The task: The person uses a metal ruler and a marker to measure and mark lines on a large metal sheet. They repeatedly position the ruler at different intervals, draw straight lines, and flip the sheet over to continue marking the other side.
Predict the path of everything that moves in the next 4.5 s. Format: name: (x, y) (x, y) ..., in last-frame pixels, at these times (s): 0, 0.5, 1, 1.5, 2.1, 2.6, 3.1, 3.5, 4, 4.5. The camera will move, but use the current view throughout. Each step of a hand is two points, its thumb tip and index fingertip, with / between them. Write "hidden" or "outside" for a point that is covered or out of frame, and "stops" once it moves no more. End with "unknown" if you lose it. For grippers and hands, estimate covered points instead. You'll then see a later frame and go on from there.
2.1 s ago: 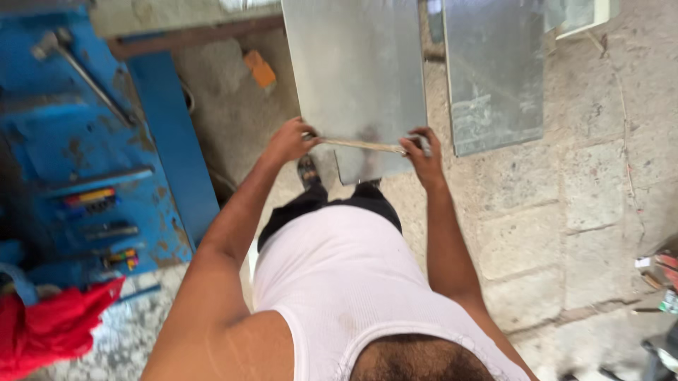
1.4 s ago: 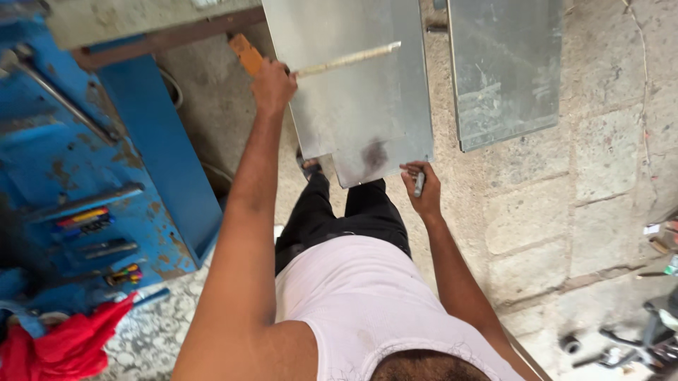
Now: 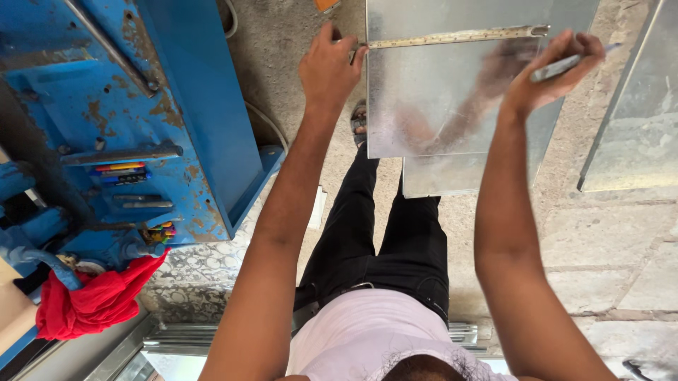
tape measure: (445, 38) (443, 35) (446, 38) (446, 41) (449, 41) (444, 40) (442, 42) (446, 44) (453, 51) (452, 57)
silver marker pen: (567, 65) (409, 75) (452, 81) (550, 71) (412, 86) (410, 75) (409, 76) (422, 85) (489, 110) (552, 70)
left hand: (366, 50)/(354, 43) (366, 46)/(353, 42) (369, 48)/(356, 45) (371, 48)/(357, 48) (370, 52)/(358, 48) (367, 52)/(355, 49) (367, 52)/(355, 50) (370, 54)/(358, 52) (376, 63)/(364, 60) (377, 68)/(367, 64)
right hand: (575, 31)/(585, 33) (393, 54)/(394, 50) (445, 47)/(447, 38) (545, 45)/(568, 37) (397, 70)/(406, 57) (388, 59)/(394, 54) (387, 60)/(392, 56) (401, 66)/(398, 68) (484, 86)/(496, 74) (547, 47)/(558, 49)

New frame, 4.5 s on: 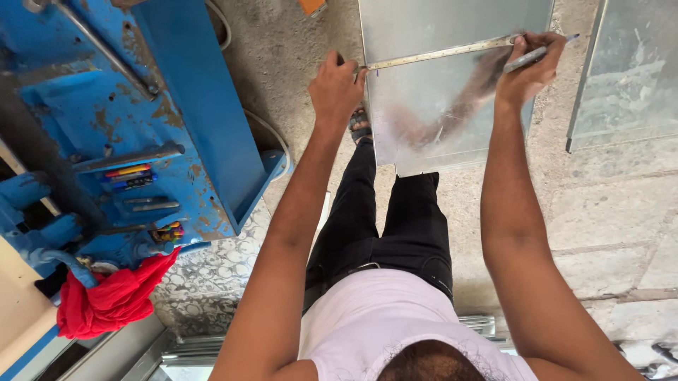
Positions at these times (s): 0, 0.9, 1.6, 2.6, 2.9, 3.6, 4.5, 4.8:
tape measure: (434, 54) (435, 56) (340, 141) (373, 151) (477, 133) (443, 108) (339, 123) (343, 120)
silver marker pen: (533, 56) (523, 58) (489, 178) (614, 167) (602, 121) (520, 118) (464, 156) (466, 158)
galvanized metal sheet: (447, 83) (446, 81) (454, 67) (424, 14) outside (415, 141) stops
galvanized metal sheet with printed letters: (634, 72) (634, 72) (634, 72) (634, 72) (670, 34) outside (428, 38) (430, 40)
left hand: (364, 72)/(354, 70) (368, 75)/(358, 73) (358, 142)/(336, 117) (383, 167)/(368, 142) (491, 143)/(486, 122) (468, 112)/(451, 109) (359, 126)/(347, 114) (358, 124)/(342, 111)
right hand: (525, 35)/(536, 36) (522, 41)/(523, 43) (482, 162)/(487, 159) (621, 150)/(630, 140) (583, 118)/(607, 96) (500, 131)/(515, 100) (453, 164)/(454, 144) (452, 160)/(461, 141)

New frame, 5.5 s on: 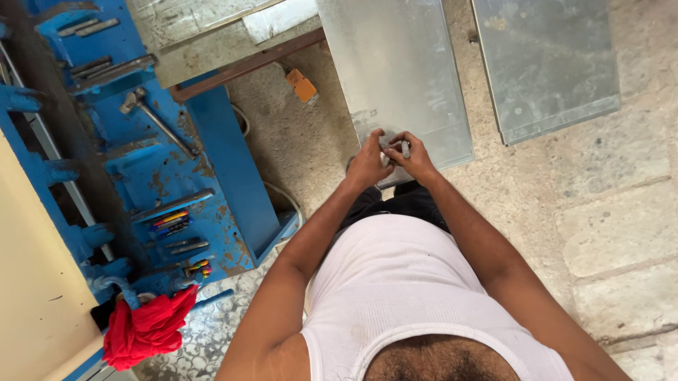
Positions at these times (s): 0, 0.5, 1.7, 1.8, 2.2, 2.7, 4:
tape measure: (383, 155) (345, 134) (331, 70) (326, 74) (331, 69) (388, 70) (361, 67)
silver marker pen: (405, 149) (437, 100) (431, 84) (432, 90) (408, 103) (421, 93) (434, 55)
left hand: (392, 166)/(381, 131) (355, 144)/(336, 116) (322, 103)/(319, 108) (330, 108)/(332, 112) (331, 110)/(333, 115) (335, 100)/(330, 97) (315, 85)/(308, 84)
right hand: (386, 151)/(391, 143) (415, 110)/(421, 94) (420, 87)/(423, 73) (420, 90)/(424, 76) (397, 102)/(403, 88) (411, 92)/(412, 84) (423, 47)/(429, 42)

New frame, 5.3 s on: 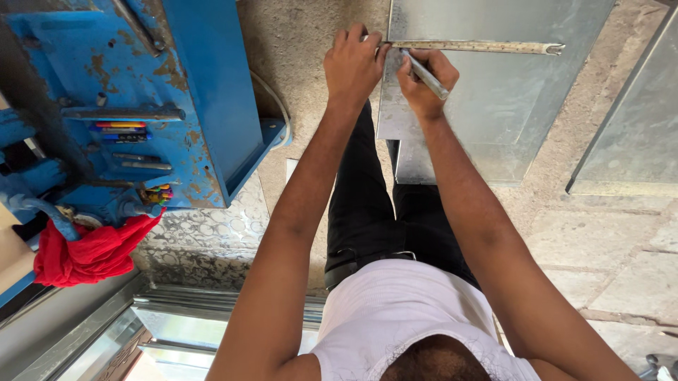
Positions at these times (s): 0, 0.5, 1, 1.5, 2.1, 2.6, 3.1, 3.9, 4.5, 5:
tape measure: (466, 45) (468, 46) (467, 47) (468, 47) (382, 50) (398, 148) (407, 151) (466, 167) (555, 160) (537, 155)
silver marker pen: (426, 75) (425, 76) (427, 77) (429, 77) (484, 173) (573, 224) (640, 187) (610, 112) outside (669, 133)
galvanized metal sheet with printed letters: (482, 74) (482, 74) (482, 74) (482, 74) (482, 74) (475, 71) (472, 35) (487, 24) (419, 152) (419, 152)
galvanized metal sheet: (638, 122) (638, 122) (638, 122) (638, 122) (638, 122) (638, 122) (638, 122) outside outside outside
left hand: (387, 45)/(377, 40) (387, 46)/(377, 41) (388, 46)/(377, 38) (389, 46)/(378, 38) (374, 67)/(353, 39) (419, 147)/(402, 129) (430, 156)/(405, 131) (476, 170)/(472, 159) (582, 167)/(563, 146) (568, 163)/(549, 140)
right hand: (406, 57)/(413, 55) (405, 58)/(412, 57) (405, 60)/(411, 59) (407, 61)/(412, 61) (464, 156)/(467, 153) (581, 204)/(583, 192) (643, 165)/(673, 165) (588, 122)/(636, 88) outside (675, 118)/outside

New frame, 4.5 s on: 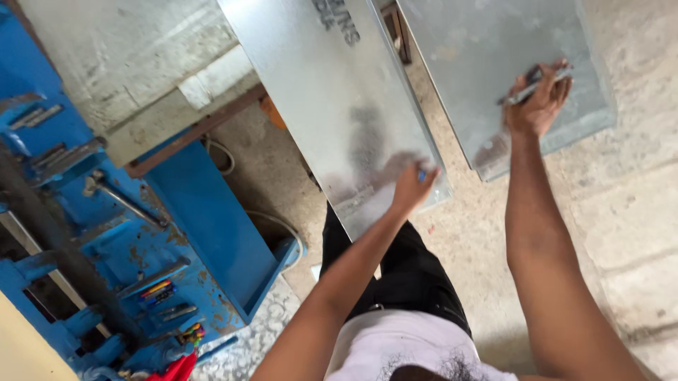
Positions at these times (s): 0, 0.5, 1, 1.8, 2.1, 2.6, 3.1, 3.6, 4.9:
tape measure: (422, 175) (406, 177) (312, 204) (270, 199) (294, 203) (316, 172) (318, 158) (314, 157) (319, 142)
silver marker pen: (533, 88) (481, 116) (371, 175) (315, 182) (321, 189) (412, 144) (405, 136) (404, 129) (388, 121)
galvanized metal sheet: (506, 74) (455, 80) (331, 132) (293, 161) stops
left hand: (439, 170)/(424, 161) (425, 172)/(414, 162) (324, 202)/(318, 195) (278, 198)/(256, 178) (304, 208)/(277, 179) (261, 200)/(257, 196) (258, 186)/(254, 185) (255, 182)/(251, 181) (276, 169)/(271, 167)
right hand: (521, 80)/(543, 66) (473, 105)/(484, 97) (356, 177)/(362, 162) (299, 183)/(300, 170) (302, 194)/(303, 183) (386, 142)/(398, 132) (394, 135)/(396, 124) (392, 127)/(396, 119) (374, 112)/(381, 111)

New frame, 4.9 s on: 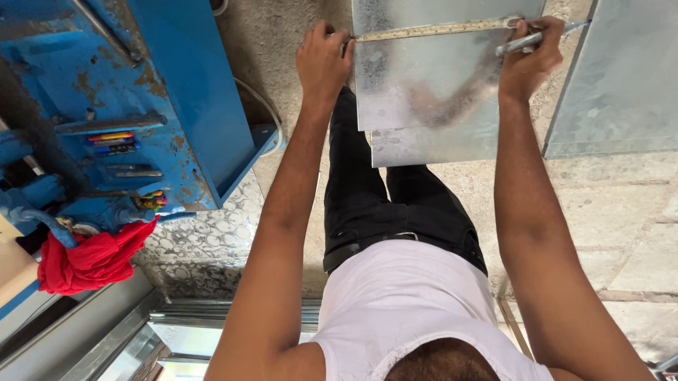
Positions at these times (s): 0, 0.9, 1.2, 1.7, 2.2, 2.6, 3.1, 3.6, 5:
tape measure: (429, 30) (423, 25) (420, 25) (418, 25) (420, 27) (421, 25) (421, 26) (426, 24) (459, 76)
silver marker pen: (533, 39) (387, 58) (389, 59) (388, 60) (388, 58) (390, 56) (392, 59) (401, 55) (489, 234)
left hand: (352, 42)/(346, 37) (347, 37)/(339, 30) (346, 36)/(338, 28) (344, 36)/(337, 30) (346, 37)/(339, 23) (346, 36)/(338, 24) (346, 37)/(338, 29) (348, 36)/(340, 30) (385, 78)/(378, 70)
right hand: (523, 19)/(534, 22) (367, 43)/(369, 36) (368, 43)/(369, 37) (367, 44)/(369, 40) (367, 42)/(369, 39) (370, 44)/(371, 41) (371, 50)/(371, 45) (376, 48)/(378, 45) (486, 219)/(487, 213)

